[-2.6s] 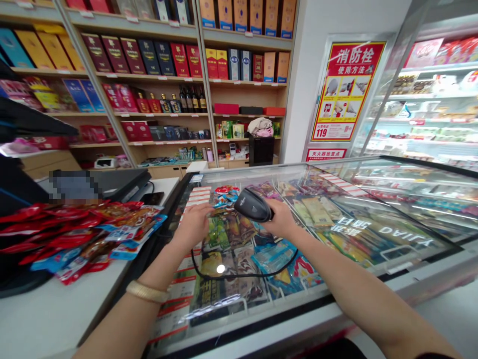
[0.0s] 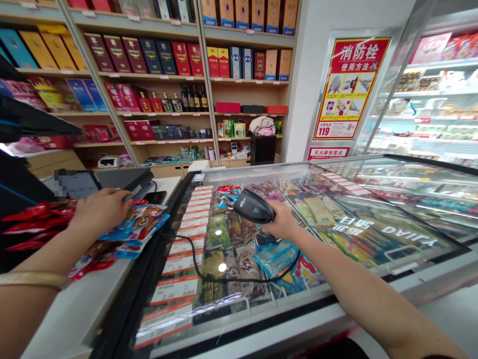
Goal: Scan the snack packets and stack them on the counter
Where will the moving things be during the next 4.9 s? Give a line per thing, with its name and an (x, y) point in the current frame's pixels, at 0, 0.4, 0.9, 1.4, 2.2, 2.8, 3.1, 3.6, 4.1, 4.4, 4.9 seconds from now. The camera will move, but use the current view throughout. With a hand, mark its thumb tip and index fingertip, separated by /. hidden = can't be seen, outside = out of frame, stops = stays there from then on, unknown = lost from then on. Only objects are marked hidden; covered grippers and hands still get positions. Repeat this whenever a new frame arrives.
black barcode scanner: (253, 207) (257, 203) (257, 201) (253, 210) (239, 240) (240, 239) (243, 233) (250, 217) (253, 209) stops
blue snack packet: hidden hidden (223, 201) (191, 223) (200, 248) (201, 248) (199, 248) hidden hidden hidden hidden
left hand: (137, 200)/(132, 194) (207, 205)/(210, 202) (217, 213)/(223, 212) (185, 209)/(176, 203) (210, 224)/(219, 212) (211, 225)/(221, 213) (208, 214)/(209, 221) (143, 179)/(139, 189) (150, 181)/(145, 183) (206, 208)/(198, 206) (212, 218)/(207, 219)
right hand: (256, 220)/(256, 213) (259, 216)/(259, 209) (256, 216)/(258, 206) (255, 221)/(256, 213) (250, 250)/(248, 242) (250, 249)/(250, 243) (250, 245)/(249, 237) (253, 231)/(251, 222) (256, 221)/(256, 214) stops

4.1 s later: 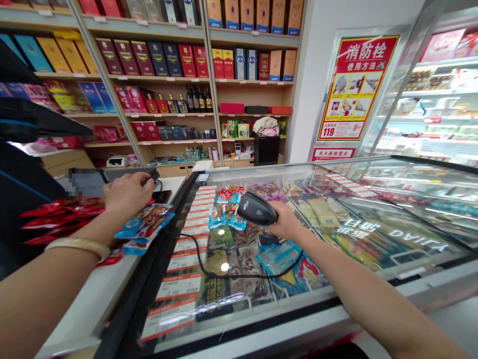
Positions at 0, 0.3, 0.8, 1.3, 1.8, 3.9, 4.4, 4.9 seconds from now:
black barcode scanner: (256, 209) (256, 210) (254, 212) (251, 216) (249, 219) (258, 209) stops
blue snack packet: (217, 215) (217, 215) (215, 212) (215, 212) (217, 213) (123, 205) stops
blue snack packet: (238, 221) (238, 221) (238, 221) (238, 221) (238, 221) (238, 221) (240, 216) (227, 217)
left hand: (156, 180)/(152, 182) (210, 207)/(202, 205) (216, 218)/(210, 218) (216, 221)/(209, 224) (217, 223)/(209, 226) (137, 201)/(140, 206) (240, 220)/(230, 217) (218, 226)/(217, 223)
right hand: (259, 221)/(259, 214) (258, 223)/(258, 215) (258, 224)/(257, 215) (255, 229)/(254, 219) (255, 232)/(256, 223) (258, 222)/(259, 214) (263, 217)/(263, 210) (259, 219)/(261, 211)

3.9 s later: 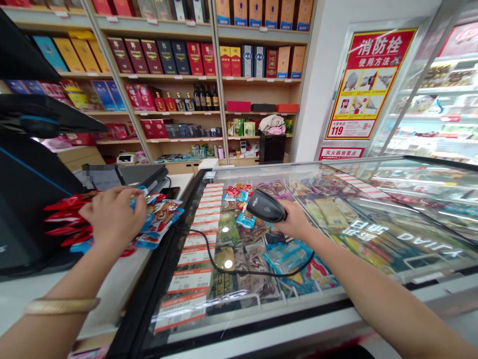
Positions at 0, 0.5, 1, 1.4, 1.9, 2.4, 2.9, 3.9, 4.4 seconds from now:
black barcode scanner: (266, 206) (267, 202) (266, 204) (261, 209) (257, 214) (258, 214) (262, 209) (278, 189) (276, 189)
blue snack packet: (246, 217) (249, 213) (236, 213) (223, 203) (224, 206) (224, 206) (180, 188) hidden hidden
left hand: (150, 196)/(152, 201) (248, 218)/(237, 214) (226, 223)/(225, 220) (221, 215)/(218, 214) (223, 218)/(219, 219) (223, 218)/(218, 220) (174, 197)/(174, 186) (227, 195)/(224, 184) (252, 199)/(243, 190)
right hand: (267, 220)/(267, 212) (271, 214)/(271, 208) (267, 217)/(269, 209) (263, 222)/(263, 213) (260, 229)/(263, 221) (259, 229)/(263, 221) (265, 223)/(263, 214) (280, 202)/(281, 198) (278, 202)/(279, 196)

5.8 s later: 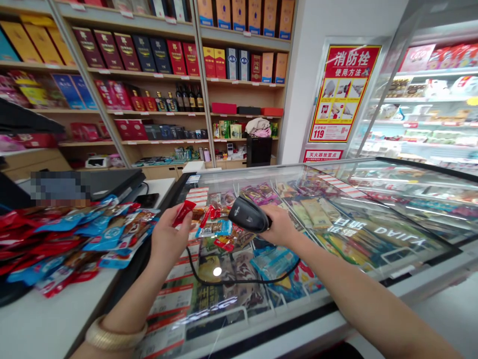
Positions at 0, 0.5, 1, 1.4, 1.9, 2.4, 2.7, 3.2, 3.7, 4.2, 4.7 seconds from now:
black barcode scanner: (249, 215) (249, 214) (249, 214) (246, 218) (243, 223) (243, 223) (244, 223) (247, 218) (248, 214) (247, 216) (247, 219)
red snack packet: (187, 212) (179, 212) (184, 211) (188, 206) (194, 207) (196, 208) (194, 208) (93, 179) hidden hidden hidden
left hand: (192, 214)/(190, 208) (187, 213)/(174, 211) (196, 215)/(190, 207) (201, 219)/(194, 200) (207, 221)/(197, 199) (208, 222)/(200, 200) (205, 221)/(199, 200) (104, 203)/(115, 188) unknown
right hand: (253, 227)/(251, 216) (251, 227)/(253, 217) (252, 228)/(252, 216) (252, 231)/(249, 220) (247, 237)/(248, 227) (246, 238)/(249, 229) (247, 237)/(248, 226) (249, 231)/(249, 221) (250, 229)/(250, 218) (250, 230)/(249, 217) (252, 231)/(250, 222)

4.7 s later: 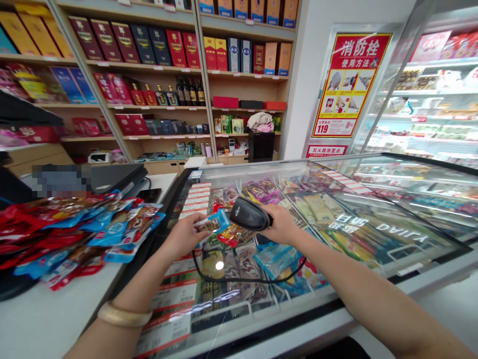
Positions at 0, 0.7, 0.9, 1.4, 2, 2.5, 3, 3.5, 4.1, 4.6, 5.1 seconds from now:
black barcode scanner: (250, 214) (246, 226) (245, 226) (247, 223) (251, 215) (254, 206) (255, 206) (254, 210) (249, 219) (246, 226) (244, 229)
blue snack packet: (212, 224) (203, 214) (204, 215) (200, 210) (55, 210) hidden hidden hidden hidden hidden hidden
red snack packet: (231, 236) (231, 236) (231, 236) (231, 236) (231, 236) (231, 236) (237, 227) (224, 223) (205, 209) (202, 220) (209, 220)
left hand: (210, 232)/(208, 225) (207, 217)/(203, 216) (207, 216)/(203, 216) (202, 213)/(197, 213) (60, 201)/(65, 210) (132, 192)/(129, 178) (236, 239)/(234, 226) (217, 230)/(223, 226) (200, 214)/(206, 210) (193, 207)/(192, 226) (199, 209)/(201, 225)
right hand: (256, 227)/(253, 217) (255, 237)/(250, 228) (255, 237)/(250, 228) (255, 234)/(253, 225) (256, 227)/(253, 215) (257, 220)/(258, 208) (258, 219)/(257, 207) (257, 222)/(257, 211) (256, 230)/(252, 219) (256, 236)/(250, 225) (255, 239)/(250, 230)

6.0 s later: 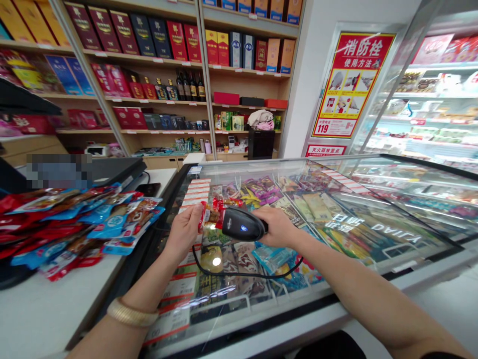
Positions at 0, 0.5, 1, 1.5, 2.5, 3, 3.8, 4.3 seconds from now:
black barcode scanner: (243, 224) (248, 218) (252, 212) (254, 206) (256, 200) (254, 207) (254, 207) (249, 217)
red snack packet: (211, 215) (163, 195) outside hidden hidden hidden hidden hidden
red snack packet: (230, 202) (230, 202) (230, 202) (230, 202) (226, 199) (178, 216) (164, 221) (182, 219)
left hand: (203, 205)/(202, 221) (160, 188)/(152, 202) (24, 201)/outside (46, 191)/outside (218, 216)/(218, 211) (195, 209)/(200, 205) (203, 212)/(194, 205) (207, 229)/(208, 214)
right hand: (254, 235)/(251, 227) (256, 229)/(252, 219) (257, 223)/(251, 211) (258, 218)/(255, 207) (260, 213)/(260, 204) (263, 216)/(258, 207) (259, 219)/(258, 210) (257, 228)/(252, 218)

